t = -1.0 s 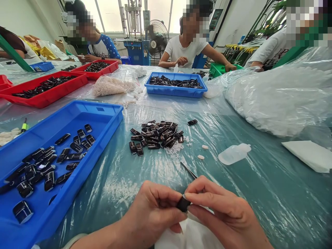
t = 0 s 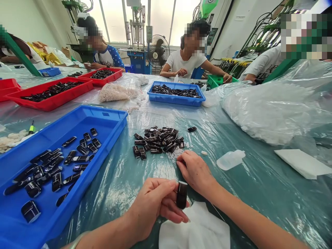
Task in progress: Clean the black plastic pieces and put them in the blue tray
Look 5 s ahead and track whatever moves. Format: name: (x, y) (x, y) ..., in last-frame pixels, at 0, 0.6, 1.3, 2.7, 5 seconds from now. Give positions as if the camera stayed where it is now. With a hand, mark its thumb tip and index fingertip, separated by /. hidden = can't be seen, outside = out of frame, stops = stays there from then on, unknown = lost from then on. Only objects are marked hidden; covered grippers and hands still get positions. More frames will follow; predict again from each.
black plastic piece: (182, 195) (188, 200) (188, 201) (184, 199) hidden
left hand: (178, 180)/(186, 199) (196, 212)/(197, 207) (195, 213)/(200, 208) (190, 210)/(196, 213) (142, 158)/(140, 151)
right hand: (177, 160)/(179, 164) (194, 187)/(194, 197) (195, 192)/(192, 200) (192, 199)/(185, 195) (189, 192)/(183, 186)

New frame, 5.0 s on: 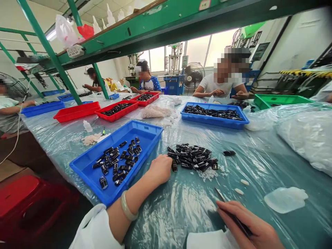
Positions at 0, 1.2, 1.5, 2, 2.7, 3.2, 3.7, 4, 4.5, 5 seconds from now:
black plastic piece: hidden (222, 204) (220, 205) (219, 203) (214, 199) (225, 217) (231, 230) stops
translucent squeeze bottle: (285, 200) (285, 200) (285, 200) (285, 200) (285, 200) (271, 199) (251, 212) (248, 213) (249, 214) (250, 214)
left hand: (174, 169)/(172, 162) (216, 201)/(228, 208) (213, 197)/(229, 202) (222, 204)/(228, 209) (221, 202)/(219, 208) (232, 225)/(234, 232) (238, 238)/outside (241, 241)/outside (240, 242)/outside (238, 242)/outside
right hand: (221, 212)/(215, 205) (218, 220)/(219, 229) (216, 219)/(221, 234) (216, 215)/(219, 232) (279, 192)/(308, 179) (266, 198)/(257, 181) (268, 212)/(238, 194) (264, 209)/(237, 197) (262, 209)/(237, 199) (265, 211)/(239, 202)

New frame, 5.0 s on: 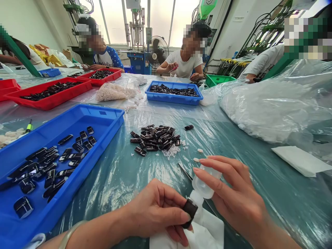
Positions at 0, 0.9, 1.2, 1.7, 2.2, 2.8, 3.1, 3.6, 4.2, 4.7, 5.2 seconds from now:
black plastic piece: (189, 212) (190, 215) (190, 216) (190, 216) (190, 217) (190, 216) (190, 216) (191, 217) (192, 218) (189, 207) (181, 191)
translucent squeeze bottle: (205, 183) (206, 186) (207, 185) (206, 186) (205, 185) (205, 185) (207, 186) (206, 185) (204, 182) (219, 154) (220, 152)
left hand: (196, 217)/(195, 228) (195, 222)/(195, 231) (196, 222)/(198, 231) (196, 222)/(199, 230) (196, 223)/(197, 234) (195, 220)/(197, 231) (196, 222)/(198, 231) (198, 223)/(199, 232) (197, 224)/(199, 235) (196, 219)/(199, 220) (190, 200)/(189, 198)
right hand: (215, 175)/(197, 174) (213, 179)/(196, 178) (212, 181)/(196, 180) (211, 182)/(195, 180) (210, 180)/(195, 179) (211, 181)/(195, 179) (214, 181)/(197, 181) (211, 180)/(195, 179) (212, 175)/(194, 174) (208, 158)/(210, 151) (208, 153)/(219, 143)

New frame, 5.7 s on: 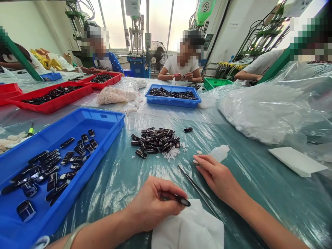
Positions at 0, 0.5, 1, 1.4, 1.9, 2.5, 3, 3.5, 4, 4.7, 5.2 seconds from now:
black plastic piece: (183, 201) (183, 198) (183, 197) (181, 194) (180, 193) (179, 193) (173, 184) (174, 186) (180, 194) (178, 196) (177, 197)
small white oval insert: (196, 161) (190, 163) (184, 190) (181, 187) (179, 186) hidden hidden hidden hidden hidden hidden
left hand: (187, 208)/(191, 199) (188, 209)/(190, 202) (189, 205)/(191, 204) (191, 200)/(191, 202) (184, 200)/(188, 206) (180, 201)/(184, 207) (176, 176)/(179, 190) (180, 183)/(180, 192) (185, 201)/(188, 199) (182, 203)/(189, 206) (179, 202)/(187, 208)
right hand: (200, 165)/(191, 159) (199, 167)/(188, 165) (189, 192)/(183, 194) (189, 194)/(179, 191) (186, 192)/(177, 190) (184, 193)/(174, 189) (181, 161)/(179, 164) (175, 156)/(177, 162) (184, 185)/(188, 193) (181, 192)/(178, 192) (180, 191)/(177, 193)

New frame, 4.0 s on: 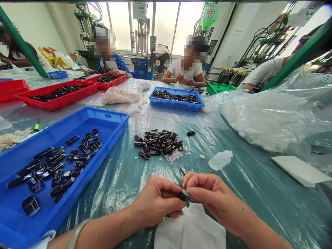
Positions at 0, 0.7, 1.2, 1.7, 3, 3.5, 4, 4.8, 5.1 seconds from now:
black plastic piece: (184, 197) (182, 199) (181, 199) (181, 199) (46, 164) hidden hidden hidden hidden
black plastic piece: (144, 155) (144, 155) (144, 155) (144, 155) (144, 155) (144, 155) (153, 165) (175, 190) (174, 196)
left hand: (188, 204)/(191, 202) (185, 206)/(192, 210) (183, 205)/(190, 212) (181, 204)/(188, 214) (55, 163)/(60, 162) (58, 160)/(64, 152) (148, 161)/(146, 153) (178, 190)/(177, 184) (180, 183)/(177, 187)
right hand: (188, 189)/(193, 197) (186, 195)/(182, 195) (184, 194)/(181, 196) (182, 194)/(180, 195) unknown

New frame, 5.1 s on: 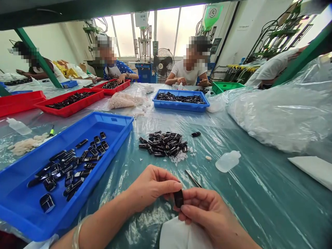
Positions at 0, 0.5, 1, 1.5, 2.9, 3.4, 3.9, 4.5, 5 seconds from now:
black plastic piece: (178, 198) (177, 197) (181, 192) (177, 184) (192, 214) stops
translucent squeeze bottle: (227, 162) (227, 162) (227, 162) (228, 161) (210, 196) (210, 195) (211, 196) stops
left hand: (183, 184)/(181, 188) (184, 182)/(181, 199) (189, 187)/(182, 201) (187, 186)/(186, 190) (200, 228)/(197, 231) (199, 229)/(200, 230) (199, 228)/(197, 234) (202, 228)/(194, 235) (200, 228)/(192, 237)
right hand: (178, 206)/(174, 198) (177, 207)/(175, 200) (180, 200)/(179, 199) (220, 159)/(234, 145) (216, 186)/(197, 181) (218, 184)/(199, 184) (217, 185)/(198, 184) (217, 188)/(199, 188) (216, 191)/(199, 188)

